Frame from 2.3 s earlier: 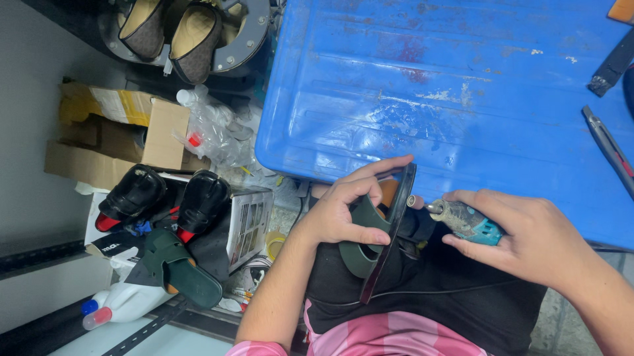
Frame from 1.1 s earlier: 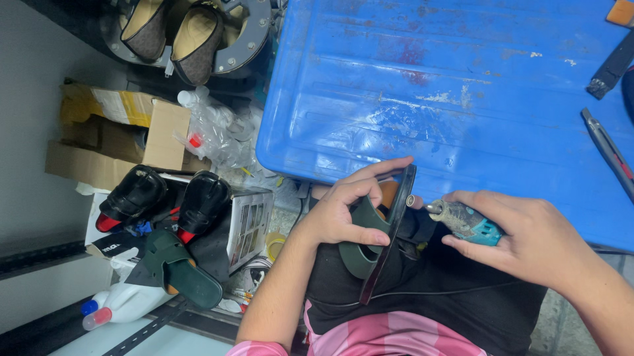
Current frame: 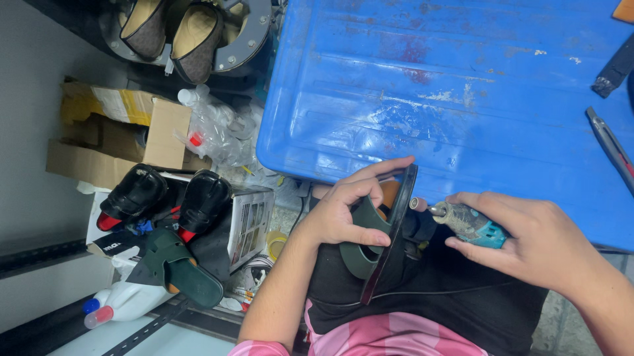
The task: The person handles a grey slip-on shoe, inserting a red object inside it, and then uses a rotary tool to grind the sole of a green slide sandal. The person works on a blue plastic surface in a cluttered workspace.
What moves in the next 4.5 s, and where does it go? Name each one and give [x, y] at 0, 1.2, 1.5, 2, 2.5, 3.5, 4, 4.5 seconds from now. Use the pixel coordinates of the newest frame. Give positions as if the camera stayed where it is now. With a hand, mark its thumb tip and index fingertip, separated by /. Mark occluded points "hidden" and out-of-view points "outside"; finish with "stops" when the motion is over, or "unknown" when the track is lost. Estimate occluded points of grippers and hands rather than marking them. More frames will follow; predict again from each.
teal rotary tool: [470, 224] [486, 223] [484, 224] [477, 227] [477, 225] [472, 227] [477, 222] [472, 228]
left hand: [388, 242]/[367, 209] [398, 233]/[375, 197] stops
right hand: [448, 245]/[454, 202] [461, 242]/[469, 199] [458, 244]/[469, 199] [451, 246]/[459, 202] [453, 245]/[460, 199] [453, 247]/[457, 203] [453, 241]/[461, 195] [454, 249]/[455, 205]

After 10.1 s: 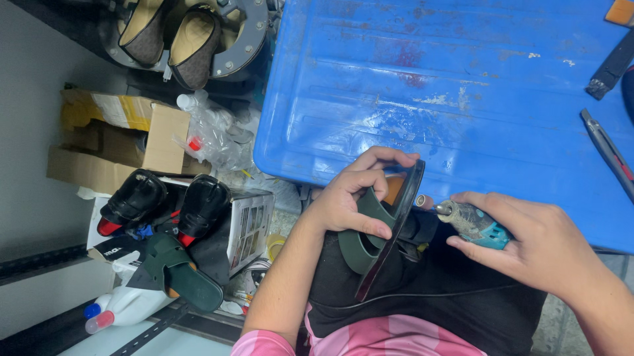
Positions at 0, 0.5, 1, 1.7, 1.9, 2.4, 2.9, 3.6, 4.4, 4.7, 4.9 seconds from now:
teal rotary tool: [474, 223] [467, 233] [490, 219] [475, 220] [474, 220] [473, 226] [470, 231] [480, 221] [479, 222] [477, 221] [474, 232]
left hand: [391, 235]/[370, 201] [391, 236]/[371, 201] [406, 202]/[386, 188] stops
right hand: [451, 244]/[458, 197] [450, 254]/[452, 210] [467, 238]/[479, 192] [449, 240]/[459, 194] [448, 240]/[458, 194] [450, 245]/[456, 200] [453, 251]/[455, 207] [458, 242]/[467, 199] [458, 244]/[463, 198] [457, 244]/[463, 201] [456, 252]/[459, 207]

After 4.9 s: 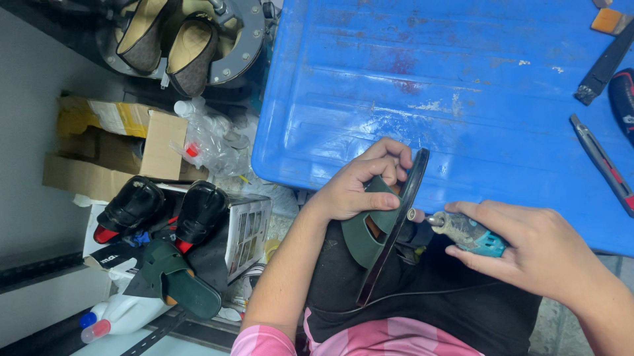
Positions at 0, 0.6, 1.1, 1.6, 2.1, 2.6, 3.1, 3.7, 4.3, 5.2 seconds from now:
teal rotary tool: [469, 233] [470, 235] [469, 234] [469, 232] [475, 221] [479, 221] [473, 226] [473, 225] [472, 223] [475, 220]
right hand: [452, 254]/[454, 209] [449, 255]/[454, 208] [450, 254]/[454, 206] [449, 252]/[453, 207] [452, 243]/[461, 201] [457, 243]/[463, 199] [452, 248]/[459, 205] [451, 247]/[459, 204] [453, 246]/[458, 201] [454, 242]/[464, 198]

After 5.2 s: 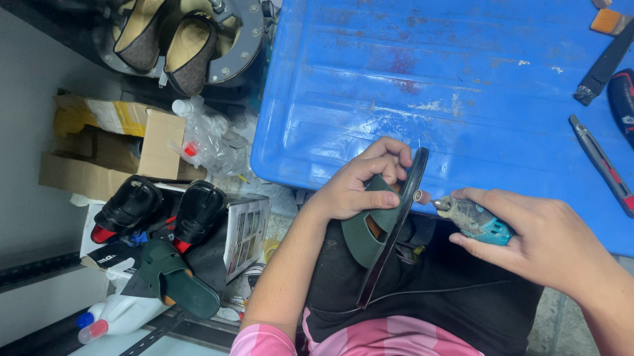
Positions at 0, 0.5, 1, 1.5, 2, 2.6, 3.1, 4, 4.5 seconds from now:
green slide sandal: [384, 225] [384, 226] [385, 226] [403, 220] [410, 228] [408, 226] [414, 212] [383, 203] [363, 224]
teal rotary tool: [474, 220] [477, 221] [473, 236] [492, 211] [477, 205] [473, 206] [476, 209] [508, 201] [465, 233]
left hand: [398, 205]/[383, 191] [398, 205]/[383, 191] [397, 204]/[383, 190] [417, 214]/[394, 204] [427, 225]/[400, 216] [427, 221]/[402, 212] [437, 203]/[412, 199] [401, 148]/[387, 156] [372, 190]/[356, 190]
right hand: [454, 242]/[464, 198] [455, 244]/[464, 199] [459, 258]/[455, 211] [472, 211]/[465, 180] [454, 215]/[454, 176] [445, 222]/[450, 178] [458, 226]/[451, 181] [486, 229]/[502, 184] [446, 252]/[456, 210]

